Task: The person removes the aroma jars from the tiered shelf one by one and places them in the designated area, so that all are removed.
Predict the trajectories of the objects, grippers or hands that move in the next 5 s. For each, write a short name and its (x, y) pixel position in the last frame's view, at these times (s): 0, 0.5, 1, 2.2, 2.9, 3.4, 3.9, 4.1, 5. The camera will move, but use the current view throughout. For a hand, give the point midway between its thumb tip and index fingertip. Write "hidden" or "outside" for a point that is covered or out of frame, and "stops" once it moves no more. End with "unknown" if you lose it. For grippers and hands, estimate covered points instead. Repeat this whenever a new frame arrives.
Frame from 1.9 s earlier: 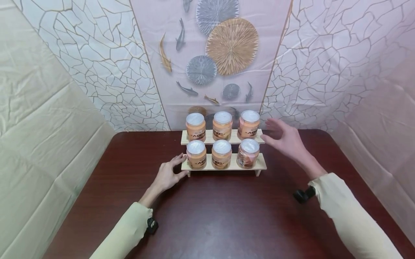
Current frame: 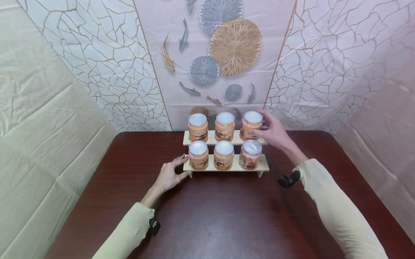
orange aroma jar with silver lid: (252, 125) (258, 122) (271, 122) (290, 134) (289, 144) stops
right hand: (255, 121) (261, 118) (273, 118) (294, 130) (295, 141) (294, 144) (293, 145) (292, 146) (289, 133)

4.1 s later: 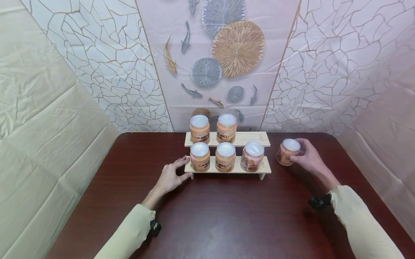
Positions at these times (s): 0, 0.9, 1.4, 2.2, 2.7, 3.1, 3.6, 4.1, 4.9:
orange aroma jar with silver lid: (227, 127) (227, 127) (227, 127) (226, 128) (227, 128) (227, 128) (227, 128) (233, 125) (248, 122)
right hand: (295, 148) (291, 135) (258, 124) (232, 124) (230, 124) (230, 124) (231, 123) (236, 121) (252, 117)

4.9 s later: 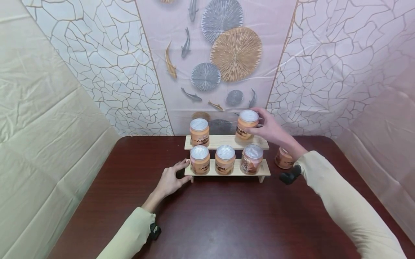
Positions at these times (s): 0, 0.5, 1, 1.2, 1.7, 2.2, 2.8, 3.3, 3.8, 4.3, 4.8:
orange aroma jar with silver lid: (247, 125) (259, 122) (272, 121) (277, 120) (294, 121) (305, 123) (314, 129) (318, 136) (317, 142) (314, 147) (312, 151)
right hand: (251, 120) (262, 118) (275, 116) (281, 116) (297, 116) (308, 117) (318, 123) (323, 130) (322, 137) (319, 143) (318, 146)

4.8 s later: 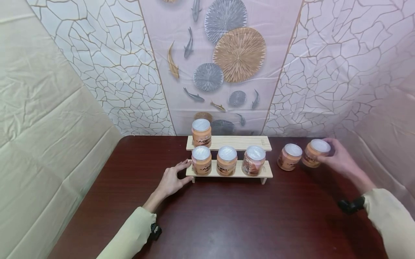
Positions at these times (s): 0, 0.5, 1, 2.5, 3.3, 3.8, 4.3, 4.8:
right hand: (321, 149) (318, 151) (316, 153) (315, 155) (305, 133) (257, 127) (228, 130) (212, 130)

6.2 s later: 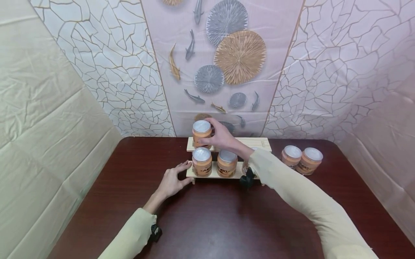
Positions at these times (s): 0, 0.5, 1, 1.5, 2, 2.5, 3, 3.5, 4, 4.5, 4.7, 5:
orange aroma jar with silver lid: (202, 134) (203, 133) (206, 131) (214, 129) (222, 127) (236, 124) (253, 122) (270, 121) (288, 122) (303, 126) (310, 127) (316, 128)
right hand: (205, 131) (205, 130) (208, 128) (216, 124) (225, 122) (239, 120) (256, 118) (274, 117) (291, 117) (305, 121) (311, 121) (319, 123)

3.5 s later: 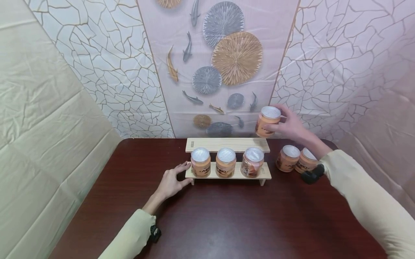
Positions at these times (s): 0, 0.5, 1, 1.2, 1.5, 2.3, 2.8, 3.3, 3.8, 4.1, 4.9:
orange aroma jar with silver lid: (268, 122) (286, 122) (301, 125) (307, 126) (314, 128) (330, 135) (338, 141) (339, 146) (338, 152) (337, 155) (331, 160)
right hand: (271, 117) (288, 117) (302, 120) (309, 121) (316, 123) (335, 130) (343, 134) (343, 141) (342, 146) (341, 148) (336, 154)

